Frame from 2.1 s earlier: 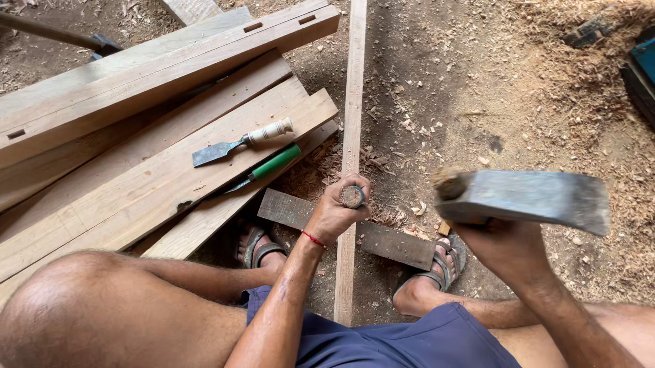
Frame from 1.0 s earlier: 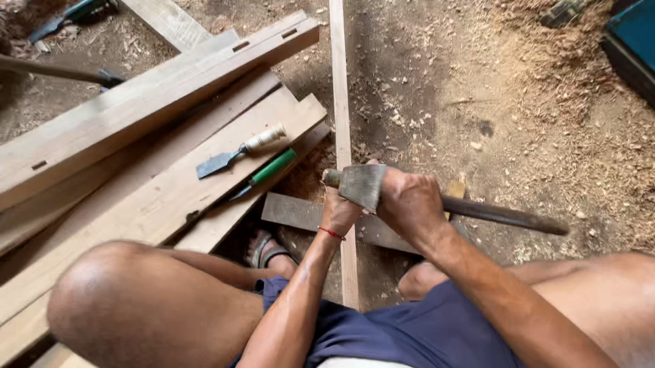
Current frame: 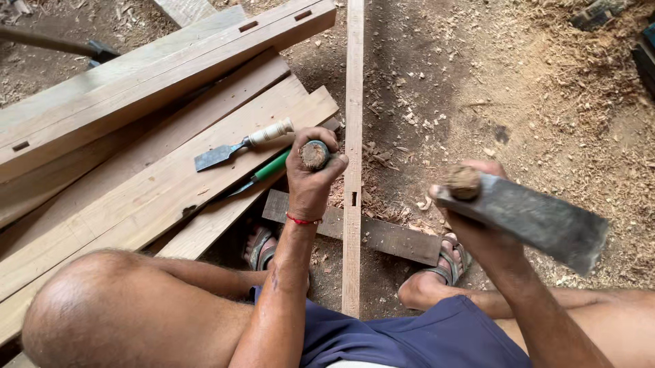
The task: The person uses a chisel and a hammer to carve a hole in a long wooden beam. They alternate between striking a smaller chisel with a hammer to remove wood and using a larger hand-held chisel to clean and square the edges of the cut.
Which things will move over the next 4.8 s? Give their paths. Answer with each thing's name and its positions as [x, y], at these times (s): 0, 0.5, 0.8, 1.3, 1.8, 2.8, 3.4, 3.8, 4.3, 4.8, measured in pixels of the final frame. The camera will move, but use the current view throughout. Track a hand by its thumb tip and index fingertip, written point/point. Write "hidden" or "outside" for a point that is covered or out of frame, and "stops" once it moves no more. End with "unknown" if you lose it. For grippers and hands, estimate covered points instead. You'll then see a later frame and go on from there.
adze-style hammer with dark wooden handle: [496, 213] [484, 196] [459, 206] [404, 209] [402, 209] [423, 199] [471, 190] [453, 191] [399, 200] [408, 199]
narrow chisel with green handle: [314, 156] [346, 181] [357, 188] hidden hidden [343, 173] [342, 177] [348, 181] stops
left hand: [343, 159]/[332, 149] [366, 195]/[360, 182] [374, 203]/[373, 190] [370, 188]/[369, 179] [379, 197]/[377, 188] [362, 184]/[356, 171] [360, 191]/[356, 179] [365, 196]/[362, 183] [376, 191]/[370, 180] [379, 193]/[371, 178]
right hand: [431, 197]/[460, 175] [423, 209]/[437, 193] [412, 209]/[419, 194] [383, 201]/[385, 188] [378, 197]/[389, 193] [398, 202]/[399, 194] [418, 216]/[431, 187] [409, 216]/[418, 194] [391, 193]/[392, 196] [399, 199]/[398, 195]

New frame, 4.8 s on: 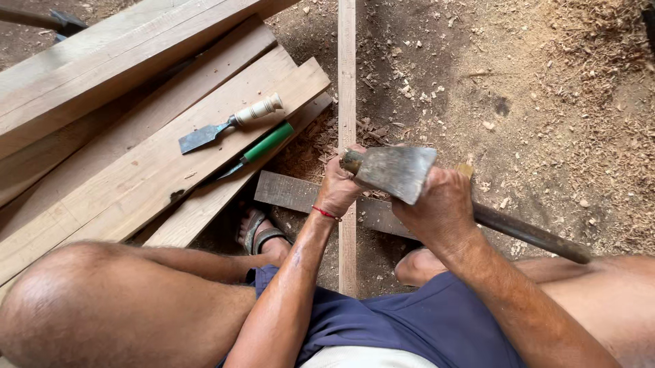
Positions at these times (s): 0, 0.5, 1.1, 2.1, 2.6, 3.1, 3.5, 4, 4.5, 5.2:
adze-style hammer with dark wooden handle: [411, 184] [424, 180] [401, 196] [445, 190] [401, 194] [447, 156] [457, 152] [442, 169] [443, 163] [437, 97]
narrow chisel with green handle: [351, 166] [351, 166] hidden [355, 170] [325, 161] [291, 151] [318, 182] [325, 171] [328, 165] [327, 177]
left hand: [382, 178]/[373, 163] [378, 182]/[374, 164] [382, 188]/[379, 167] [376, 183]/[376, 165] [377, 182]/[375, 177] [308, 118]/[296, 119] [322, 142]/[311, 143] [328, 154]/[307, 143] [326, 157]/[305, 139] [97, 201]/[66, 148]
right hand: [403, 185]/[401, 181] [417, 180]/[423, 186] [390, 190]/[384, 184] [403, 190]/[402, 178] [392, 176]/[392, 175] [406, 150]/[422, 136] [423, 134]/[423, 132] [413, 150]/[413, 146] [412, 144]/[412, 140] [419, 107]/[425, 102]

